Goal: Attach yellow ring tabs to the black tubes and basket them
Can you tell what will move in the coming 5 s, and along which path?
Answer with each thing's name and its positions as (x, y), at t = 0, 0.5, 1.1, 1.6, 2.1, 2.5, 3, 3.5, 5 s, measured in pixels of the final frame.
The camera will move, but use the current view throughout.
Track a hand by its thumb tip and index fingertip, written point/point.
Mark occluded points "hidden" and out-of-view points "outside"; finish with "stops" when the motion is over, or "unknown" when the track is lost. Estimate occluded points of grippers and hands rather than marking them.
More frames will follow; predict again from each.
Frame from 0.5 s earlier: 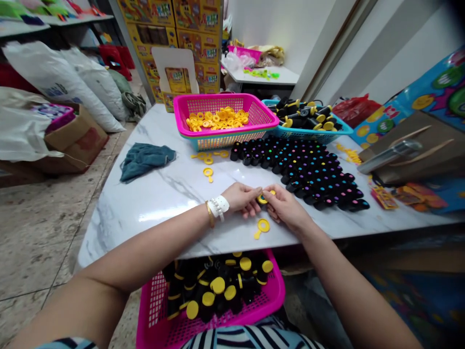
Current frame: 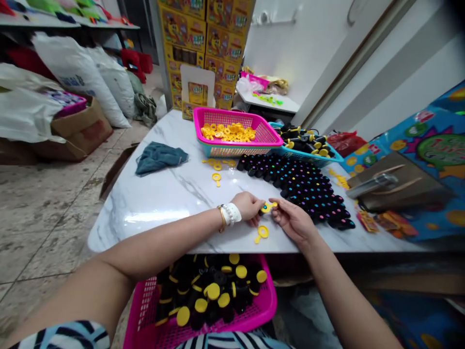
black tube: (262, 208) (258, 208) (264, 212) (260, 292) (257, 296) (257, 296) hidden hidden hidden
yellow ring tab: (267, 207) (264, 208) (270, 211) (261, 300) (252, 306) stops
black tube: hidden hidden hidden hidden hidden hidden hidden (252, 173) (262, 204)
yellow ring tab: (263, 232) (263, 232) (263, 232) (259, 227) (272, 231) (262, 244) (263, 214) (264, 213) (266, 205)
yellow ring tab: (217, 177) (217, 177) (217, 177) (217, 177) (217, 177) (217, 177) (234, 184) hidden (237, 182)
left hand: (265, 202)/(262, 214) (265, 217)/(263, 215) (256, 220)/(263, 212) (258, 234)/(260, 223) (274, 239)/(272, 229) (278, 231)/(268, 224) (234, 189)/(234, 184) (256, 181)/(247, 180) (267, 211)/(264, 209)
right hand: (277, 201)/(272, 201) (265, 208)/(266, 203) (271, 205)/(270, 203) (263, 297)/(259, 304) (282, 269)/(271, 260) (268, 242)/(260, 242) (263, 215)/(259, 217) (269, 208)/(263, 206) (267, 201)/(271, 203)

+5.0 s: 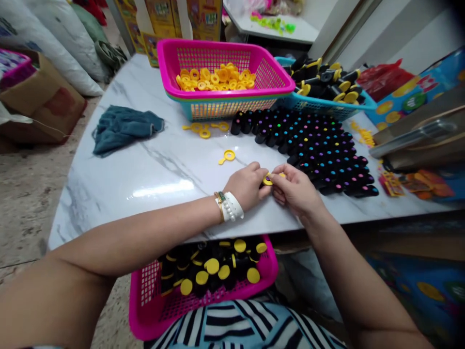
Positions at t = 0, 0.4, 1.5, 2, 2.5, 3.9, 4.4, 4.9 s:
yellow ring tab: (268, 180) (266, 181) hidden (266, 269) stops
black tube: hidden hidden (232, 130) (215, 146) (239, 169) (251, 183) (249, 183) (250, 191)
yellow ring tab: (230, 155) (230, 155) (230, 155) (230, 155) (256, 183) (256, 202) (258, 204) (255, 191)
left hand: (269, 189)/(265, 186) (269, 191)/(265, 191) (243, 140)/(231, 134) (222, 151)/(216, 146) (239, 176)/(237, 167) (250, 191)/(250, 181) (250, 192)/(252, 181) (256, 199)/(255, 190)
right hand: (269, 178)/(274, 179) (273, 177)/(263, 173) unknown

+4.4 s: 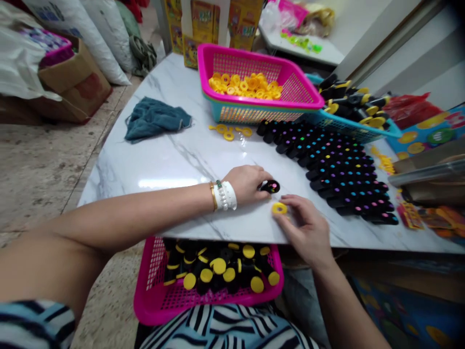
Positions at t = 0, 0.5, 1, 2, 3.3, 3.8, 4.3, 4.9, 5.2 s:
yellow ring tab: (279, 208) (277, 195) (278, 194) (269, 190) hidden hidden (261, 270) stops
black tube: hidden hidden hidden hidden (270, 133) (259, 142) (244, 167) (260, 178) (257, 181)
yellow ring tab: (247, 132) (247, 132) (247, 132) (247, 132) hidden hidden (251, 166) (278, 208) (265, 182)
left hand: (270, 195)/(272, 185) (276, 203)/(274, 194) (276, 203)/(275, 198) (278, 203)/(274, 198) (272, 142)/(272, 129) (259, 152)/(261, 146) (246, 176)/(247, 159) (263, 189)/(262, 178) (267, 194)/(262, 185)
right hand: (283, 213)/(282, 203) (278, 191)/(276, 185) (279, 190)/(279, 190) (270, 183)/(273, 184) unknown

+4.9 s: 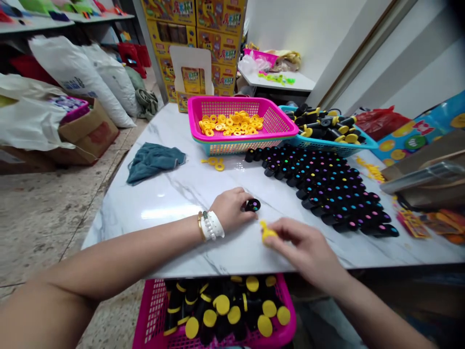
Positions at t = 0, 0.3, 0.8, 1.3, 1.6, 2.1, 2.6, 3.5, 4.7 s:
black tube: (251, 206) (250, 209) (252, 211) (257, 212) (255, 208) (250, 212) (259, 248) hidden hidden
yellow ring tab: (269, 236) (256, 209) (257, 209) (264, 213) (260, 208) (259, 211) (269, 255) hidden hidden
black tube: hidden hidden hidden hidden hidden hidden hidden (251, 153) (252, 193)
yellow ring tab: (219, 167) (219, 167) (219, 167) (219, 167) (219, 167) (219, 167) (219, 167) (247, 201) (261, 193)
yellow ring tab: (213, 161) (213, 161) (213, 161) (213, 161) (213, 161) (213, 161) (213, 161) (240, 192) hidden
left hand: (256, 216)/(254, 205) (260, 221)/(255, 212) (260, 222)/(256, 212) (264, 205)/(267, 215) (265, 207)/(267, 217) (262, 224)/(263, 218) (255, 260)/(261, 235) (242, 174)/(244, 172) (263, 204)/(260, 193)
right hand: (266, 241)/(264, 241) (254, 204)/(261, 204) (255, 203)/(259, 200) (260, 207)/(264, 201) (256, 204)/(261, 201) (261, 205)/(261, 209) (269, 250)/(271, 248) (248, 208)/(251, 195) (263, 190)/(266, 191)

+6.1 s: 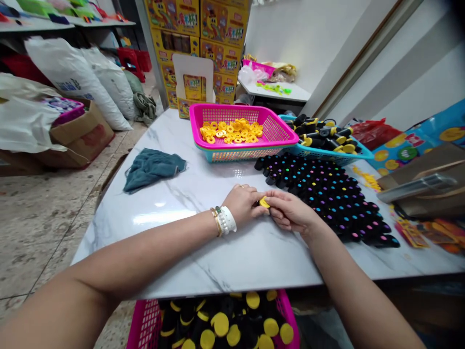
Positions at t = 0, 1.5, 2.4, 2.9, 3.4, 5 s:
black tube: (258, 203) (292, 296) hidden hidden hidden hidden
yellow ring tab: (264, 203) (278, 290) hidden hidden hidden hidden
black tube: (259, 164) (259, 161) (237, 184) (245, 206) (247, 206) (251, 203)
yellow ring tab: hidden (244, 210) (238, 209) (251, 206) (255, 206) (256, 201)
left hand: (269, 211)/(265, 201) (260, 168)/(257, 164) (235, 192)/(237, 184) (253, 212)/(253, 207) (254, 214)/(255, 211) (263, 218)/(257, 212)
right hand: (263, 199)/(262, 201) (278, 294)/(274, 284) (230, 216)/(241, 208) (256, 206)/(263, 207) (255, 204)/(260, 202) (254, 204)/(252, 202)

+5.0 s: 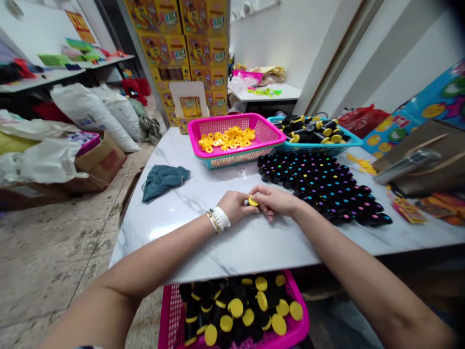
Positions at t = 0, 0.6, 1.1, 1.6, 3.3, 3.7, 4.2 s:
black tube: (247, 203) (256, 222) hidden hidden hidden hidden hidden
yellow ring tab: (253, 201) (264, 221) hidden hidden hidden hidden hidden
stack of pink and turquoise baskets: (235, 139) (235, 139) (233, 143) (219, 131) (236, 150) (234, 117) (222, 138)
pile of yellow ring tabs: (227, 139) (227, 139) (227, 139) (208, 151) (227, 203) (222, 208) (222, 208)
left hand: (261, 214)/(257, 211) (253, 224)/(245, 210) (197, 140)/(194, 142) (186, 175)/(180, 171) (193, 170)/(195, 170) (194, 172)/(200, 174) (196, 173)/(204, 184)
right hand: (250, 203)/(250, 202) (262, 226)/(254, 218) unknown

